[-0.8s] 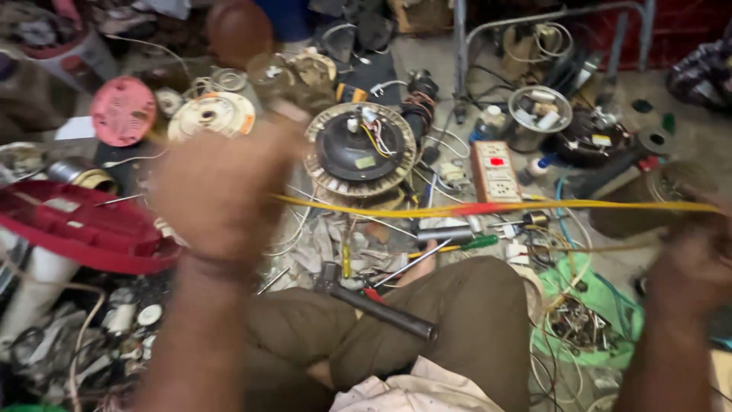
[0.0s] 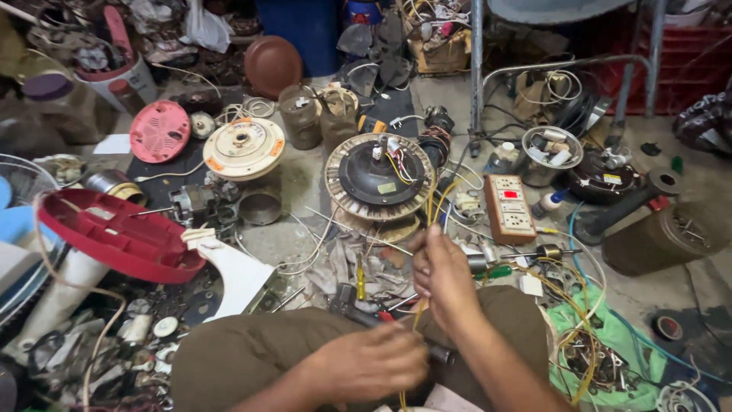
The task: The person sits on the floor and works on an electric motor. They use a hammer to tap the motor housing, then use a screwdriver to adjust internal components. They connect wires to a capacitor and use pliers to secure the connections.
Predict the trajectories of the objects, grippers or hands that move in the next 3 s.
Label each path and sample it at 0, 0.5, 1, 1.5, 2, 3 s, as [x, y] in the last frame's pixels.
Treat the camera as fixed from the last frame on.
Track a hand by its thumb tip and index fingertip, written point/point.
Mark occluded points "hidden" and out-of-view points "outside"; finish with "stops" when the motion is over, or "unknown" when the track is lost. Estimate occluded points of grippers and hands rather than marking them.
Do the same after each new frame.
yellow twin wire with black plug: [421, 304] [352, 323] [325, 328] [343, 312] [346, 309] [390, 311]
left hand: [400, 369]/[414, 354] [295, 235]/[302, 238] [275, 264]/[278, 266] [289, 258]/[290, 260] [294, 254]/[296, 254] [357, 227]/[358, 225]
right hand: [429, 238]/[408, 253] [440, 253]/[443, 235] [550, 234]/[552, 218] [540, 265]/[545, 257] [533, 219]/[548, 221] [437, 229]/[425, 230]

